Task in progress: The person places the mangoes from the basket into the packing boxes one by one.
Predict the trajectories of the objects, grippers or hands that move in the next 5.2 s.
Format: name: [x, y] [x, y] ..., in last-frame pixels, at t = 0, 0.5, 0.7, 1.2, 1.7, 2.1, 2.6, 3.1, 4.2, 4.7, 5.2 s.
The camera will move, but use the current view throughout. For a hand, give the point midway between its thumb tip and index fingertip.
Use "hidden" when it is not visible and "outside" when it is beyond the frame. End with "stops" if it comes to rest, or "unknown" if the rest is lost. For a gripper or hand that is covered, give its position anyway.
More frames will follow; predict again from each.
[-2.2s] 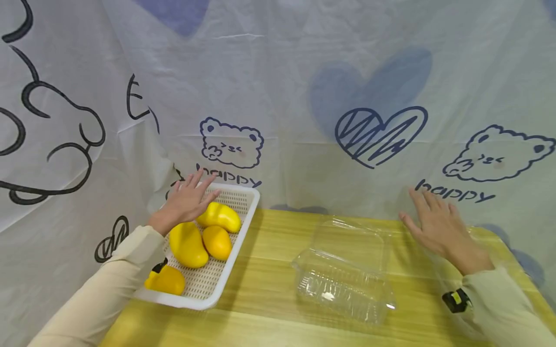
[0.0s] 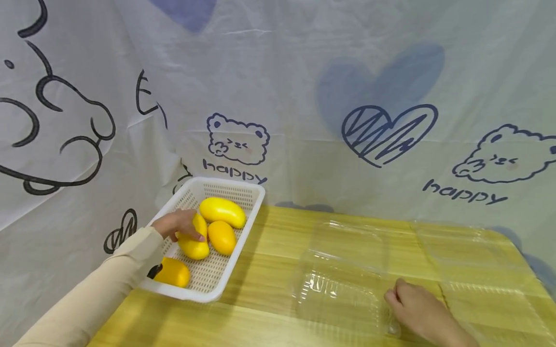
large yellow mango: [193, 237] [191, 238] [191, 238] [193, 235] [194, 233] [192, 231] [196, 216] [196, 198] [170, 183] [173, 181] [183, 181]
clear plastic clamshell box: [346, 277] [342, 279] [341, 280] [343, 277] [338, 272] stops
left hand: [202, 223] [201, 224] [201, 224] [205, 223] [206, 222] [204, 221] [207, 206] [200, 187] [169, 182] [170, 182] [177, 181]
right hand: [384, 291] [384, 293] [383, 293] [382, 289] [378, 282] [377, 279] stops

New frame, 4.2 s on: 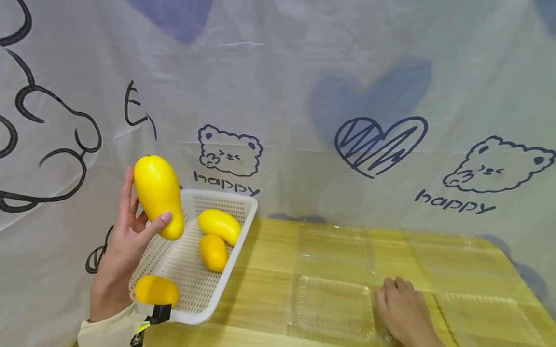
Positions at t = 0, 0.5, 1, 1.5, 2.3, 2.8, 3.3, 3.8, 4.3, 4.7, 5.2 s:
large yellow mango: [159, 196] [162, 194] [172, 194] [188, 197] [214, 203] [229, 209] [246, 216] [261, 223] [278, 233] [292, 243] [311, 262]
left hand: [157, 194] [159, 194] [167, 193] [182, 196] [209, 199] [225, 204] [242, 212] [257, 218] [274, 227] [288, 237] [307, 256]

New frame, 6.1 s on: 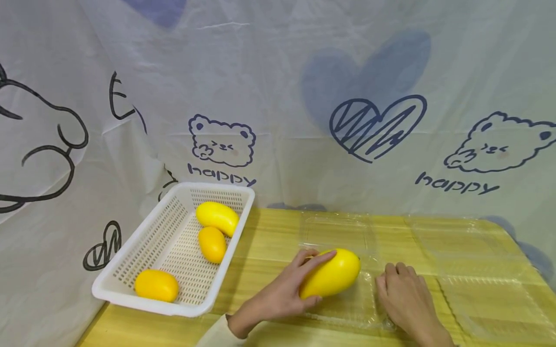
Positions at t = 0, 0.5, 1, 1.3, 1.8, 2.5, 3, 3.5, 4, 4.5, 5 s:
large yellow mango: [329, 276] [333, 290] [339, 301] [338, 301] [340, 302] [334, 301] stops
left hand: [324, 271] [328, 280] [333, 287] [332, 286] [330, 286] [310, 276] [257, 252] [209, 237] [197, 247] [176, 272] [169, 278]

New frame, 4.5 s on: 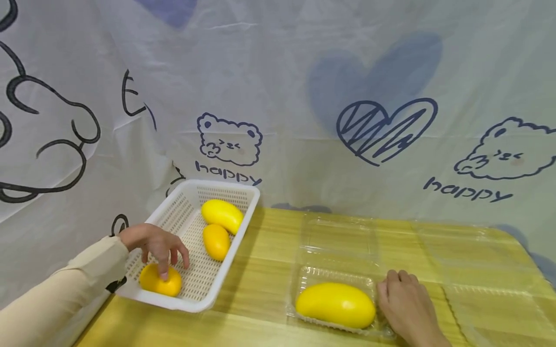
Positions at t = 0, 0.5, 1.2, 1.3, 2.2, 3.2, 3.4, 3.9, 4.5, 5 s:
small orange mango: [161, 280] [161, 280] [162, 277] [162, 277] [175, 236] [168, 185] [159, 176] [155, 178] [149, 183] [169, 184]
left hand: [180, 267] [174, 273] [177, 269] [177, 267] [191, 226] [173, 174] [164, 167] [153, 167] [141, 169] [173, 173]

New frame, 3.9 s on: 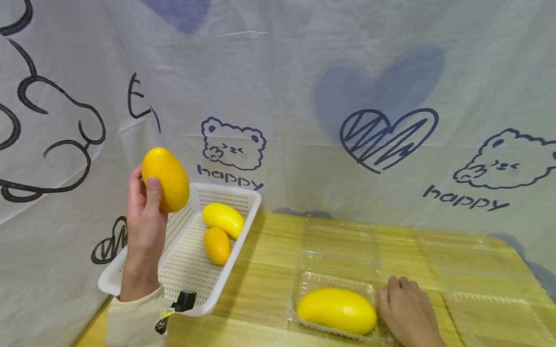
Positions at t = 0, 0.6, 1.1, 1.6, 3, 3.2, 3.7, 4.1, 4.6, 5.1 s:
small orange mango: [165, 180] [159, 185] [179, 186] [213, 193] [279, 222] [283, 225] [294, 233] [302, 238] [311, 247] [317, 255]
left hand: [160, 169] [147, 171] [179, 175] [213, 182] [281, 213] [287, 216] [297, 224] [305, 229] [313, 238] [318, 246]

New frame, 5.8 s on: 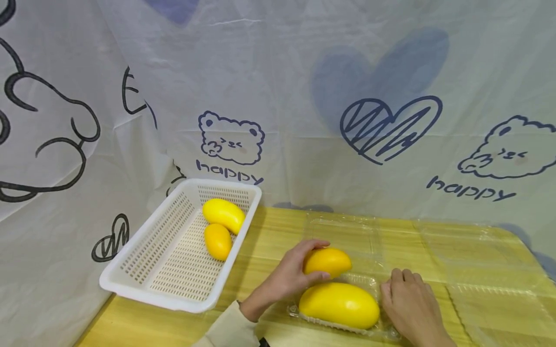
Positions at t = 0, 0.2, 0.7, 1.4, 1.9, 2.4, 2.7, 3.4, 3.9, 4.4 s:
left hand: [325, 254] [327, 258] [329, 259] [327, 259] [326, 262] [324, 263] [325, 262] [308, 233] [298, 228] [303, 226]

